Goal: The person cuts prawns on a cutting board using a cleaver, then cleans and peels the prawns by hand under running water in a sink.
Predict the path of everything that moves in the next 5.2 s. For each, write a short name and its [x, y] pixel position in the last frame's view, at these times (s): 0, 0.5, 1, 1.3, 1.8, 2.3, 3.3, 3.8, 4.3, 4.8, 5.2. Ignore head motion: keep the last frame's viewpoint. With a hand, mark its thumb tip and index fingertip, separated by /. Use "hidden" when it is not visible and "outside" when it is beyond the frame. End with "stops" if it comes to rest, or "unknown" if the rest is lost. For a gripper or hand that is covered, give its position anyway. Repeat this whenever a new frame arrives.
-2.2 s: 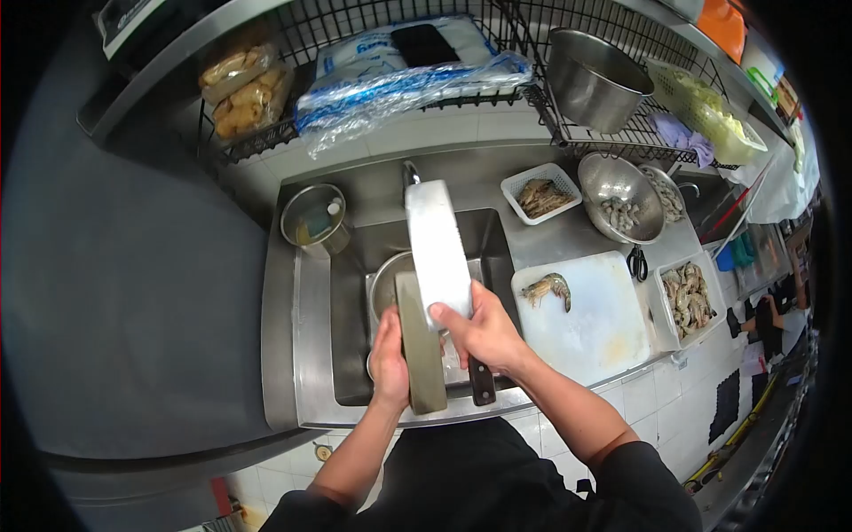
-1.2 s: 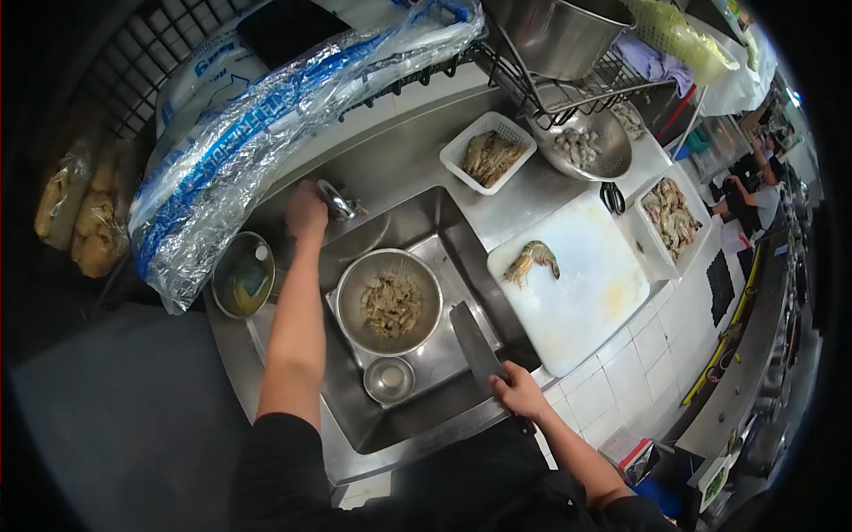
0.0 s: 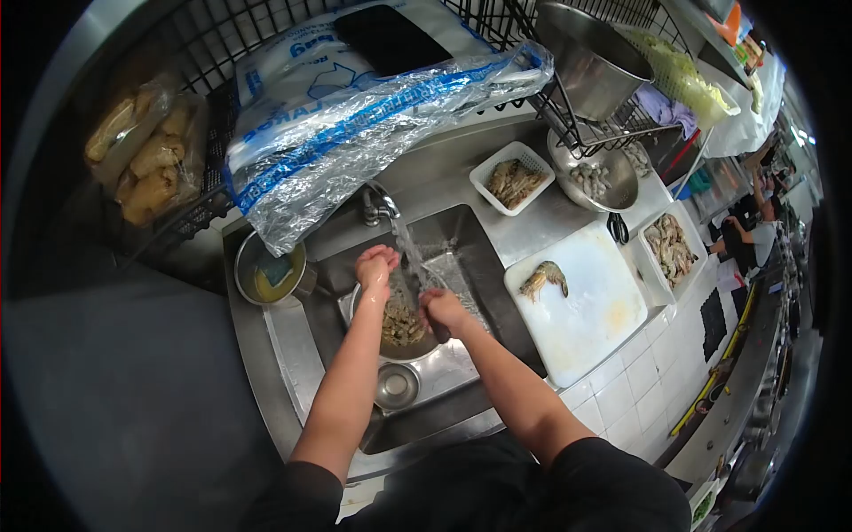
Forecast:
steel cleaver with dark handle: [423, 286] [447, 317] [508, 339] [533, 352] [544, 335] [557, 392] [629, 353] [635, 351] [627, 343] [628, 335] [621, 336]
raw tiger prawn: [546, 274] [546, 274] [546, 274] [546, 274] [546, 274] [546, 274] [540, 273] [591, 301] [584, 328] stops
left hand: [385, 248]/[384, 242] [400, 181]/[401, 199] [465, 325]/[486, 315] [572, 386]/[550, 328] [605, 398]/[575, 339] [592, 370]/[567, 315] [539, 272]/[535, 259] [601, 289]/[596, 286] [608, 296]/[591, 282] unknown
right hand: [419, 295]/[415, 299] [468, 343]/[463, 331] [519, 346]/[508, 383] [550, 357]/[537, 401] [574, 367]/[555, 410] [563, 372]/[554, 412] [630, 370]/[626, 379] [638, 366]/[633, 367] [631, 357]/[624, 361] [633, 350]/[624, 353] [625, 351]/[619, 354]

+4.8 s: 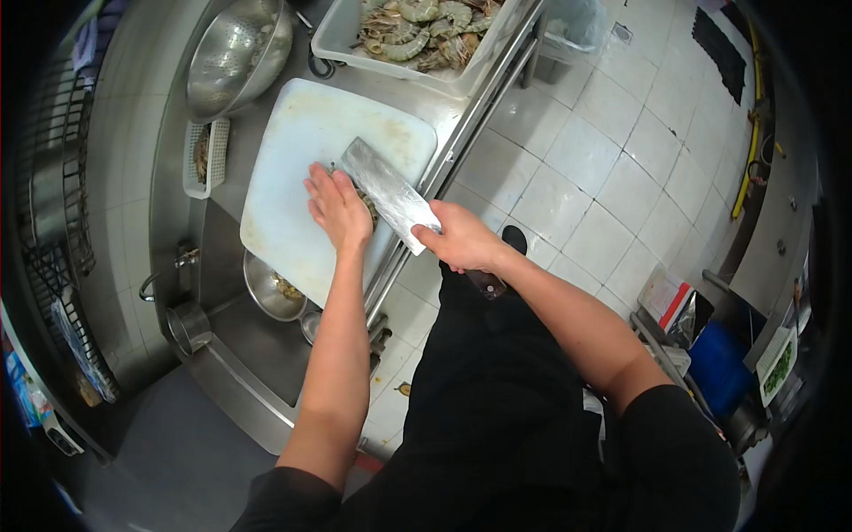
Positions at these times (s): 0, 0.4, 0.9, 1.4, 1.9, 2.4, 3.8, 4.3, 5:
steel cleaver with dark handle: [399, 203] [396, 207] [412, 261] [456, 212] [328, 132] [370, 146] [489, 183] [473, 166] [514, 202]
raw tiger prawn: [369, 205] [369, 201] [370, 197] [288, 184] [267, 210] [280, 206] stops
raw tiger prawn: hidden hidden hidden hidden hidden hidden outside [314, 37] outside
right hand: [416, 227]/[424, 228] [410, 232]/[425, 227] [427, 296]/[443, 290] [497, 257]/[508, 244] [376, 151]/[375, 142] [399, 161]/[409, 152] [526, 225]/[540, 226] [506, 198]/[521, 199] [534, 236]/[546, 236]

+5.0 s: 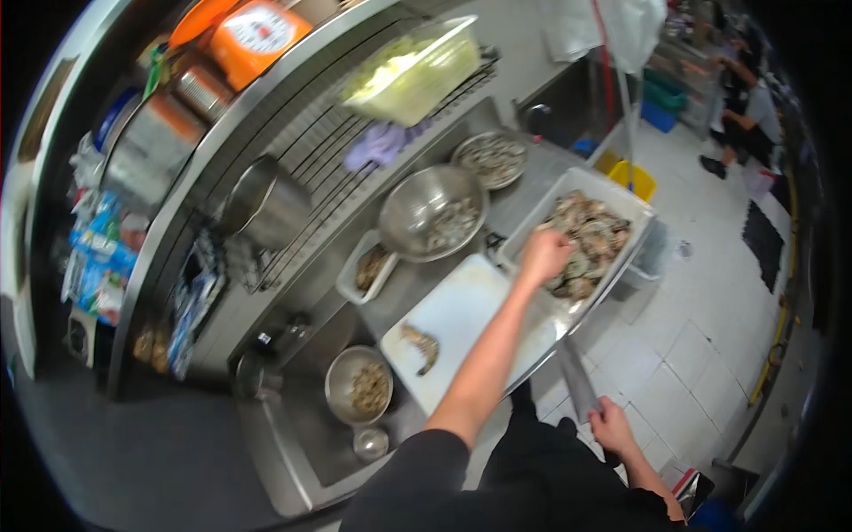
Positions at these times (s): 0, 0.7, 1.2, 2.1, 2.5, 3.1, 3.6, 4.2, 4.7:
steel cleaver with dark handle: [582, 387] [596, 394] [559, 386] [546, 374] [540, 369] [530, 363] [530, 380] [520, 376] [524, 354]
raw tiger prawn: hidden [546, 239] [498, 335] [490, 347] [496, 361] [497, 361] [498, 362] [496, 355] [495, 350]
left hand: [566, 248]/[565, 245] [551, 239]/[545, 225] [507, 336]/[492, 320] [492, 358]/[484, 347] [494, 327]/[491, 325] [488, 328]/[488, 335] [490, 329]/[486, 334] unknown
right hand: [588, 407]/[594, 409] [602, 417]/[608, 417] [573, 405]/[579, 406] [560, 349]/[563, 340] [545, 387]/[546, 390] [535, 380]/[535, 384] [535, 403]/[541, 404] [518, 396]/[526, 396] [526, 372]/[531, 374]

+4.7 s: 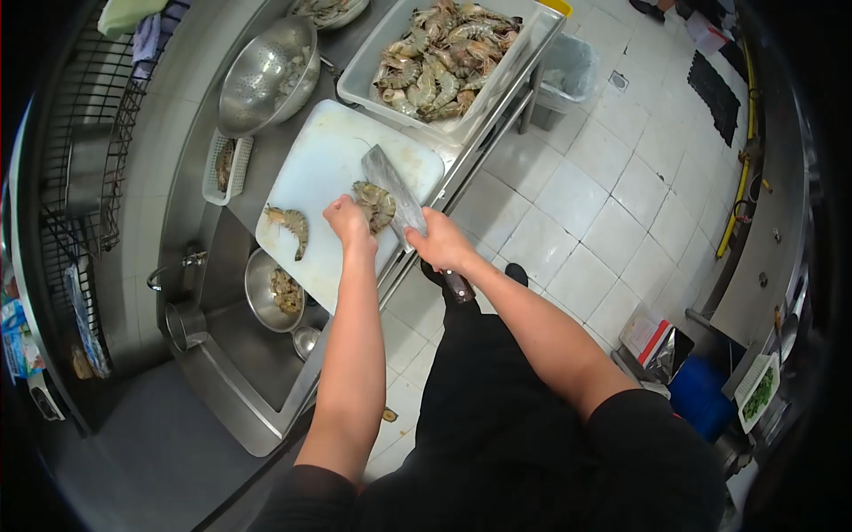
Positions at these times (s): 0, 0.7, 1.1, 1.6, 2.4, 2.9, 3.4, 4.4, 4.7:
steel cleaver with dark handle: [401, 202] [404, 234] [424, 267] [482, 241] [433, 209] [434, 211] [445, 221] [429, 200] [423, 195]
raw tiger prawn: [377, 205] [387, 202] [386, 196] [301, 208] [296, 198] stops
raw tiger prawn: hidden hidden hidden hidden hidden [447, 84] [360, 127] [392, 202] [396, 203]
left hand: [331, 192]/[336, 194] [353, 168]/[333, 164] [347, 168]/[326, 173] [329, 191]/[306, 183] [450, 93]/[466, 90] [454, 114]/[456, 111] [351, 114]/[361, 109] [366, 163]/[366, 173] [370, 165]/[368, 173]
right hand: [408, 225]/[419, 226] [398, 263]/[411, 262] [435, 290]/[443, 280] [494, 275]/[504, 273] [455, 230]/[468, 226] [462, 236]/[473, 233] [465, 239]/[474, 233] [436, 216]/[442, 224] [432, 211]/[441, 220]

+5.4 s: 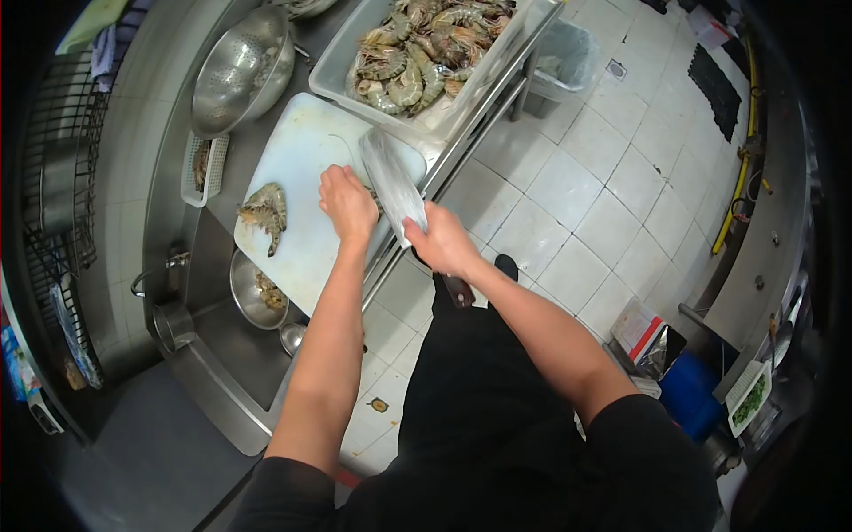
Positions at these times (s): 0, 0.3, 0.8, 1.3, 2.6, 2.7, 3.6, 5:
steel cleaver with dark handle: [399, 197] [401, 200] [404, 201] [409, 214] [388, 215] [390, 215] [456, 235] [412, 210]
raw tiger prawn: [371, 197] [375, 201] [378, 201] [379, 202] [359, 177] [359, 175] [278, 171] [280, 181]
left hand: [349, 165]/[348, 173] [350, 165]/[348, 172] [349, 165]/[348, 171] [350, 165]/[348, 170] [330, 160]/[322, 170] [329, 159]/[320, 170] [283, 159]/[267, 159] [359, 57]/[356, 33]
right hand: [411, 225]/[422, 227] [411, 225]/[425, 224] [413, 225]/[422, 222] [418, 240]/[431, 234] [393, 241]/[409, 240] [399, 244]/[415, 241] [473, 270]/[490, 262] [430, 241]/[446, 237]

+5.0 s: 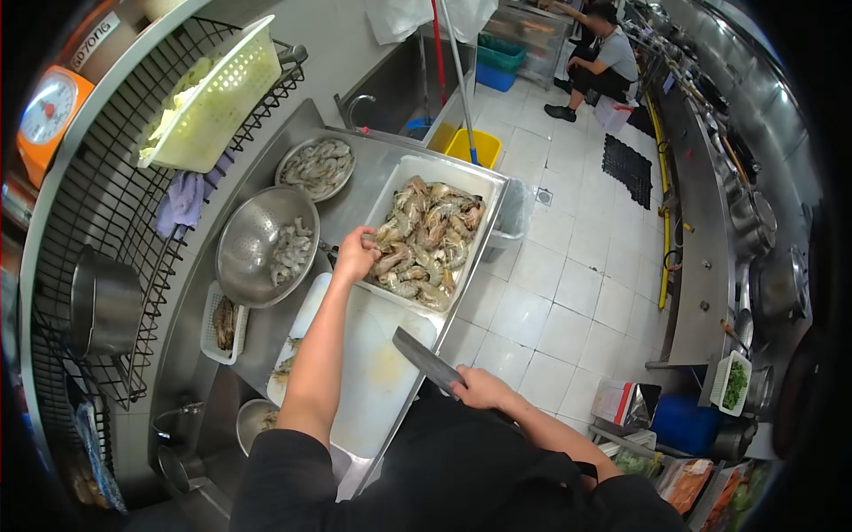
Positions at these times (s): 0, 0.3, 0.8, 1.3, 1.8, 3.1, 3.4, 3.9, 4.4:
steel cleaver with dark handle: [433, 364] [431, 366] [440, 370] [429, 370] [426, 362] [414, 357] [414, 362] [424, 380] [424, 364]
raw tiger prawn: [373, 242] [356, 243] [390, 374] [394, 363] [401, 371] [400, 365] [400, 367] [402, 362] [386, 351]
left hand: [376, 250]/[371, 228] [362, 255]/[356, 235] [368, 375]/[363, 375] [377, 341]/[373, 343] [378, 339]/[374, 343] [379, 341]/[376, 346] [377, 340]/[375, 345] [364, 334]/[358, 343] [384, 358]/[378, 354]
right hand: [451, 382]/[459, 377] [450, 383]/[458, 379] [453, 381]/[456, 383] [438, 387]/[440, 387] [436, 379]/[438, 379] [424, 380]/[430, 373] [421, 387]/[427, 381] [425, 401]/[432, 396] [431, 383]/[434, 379]

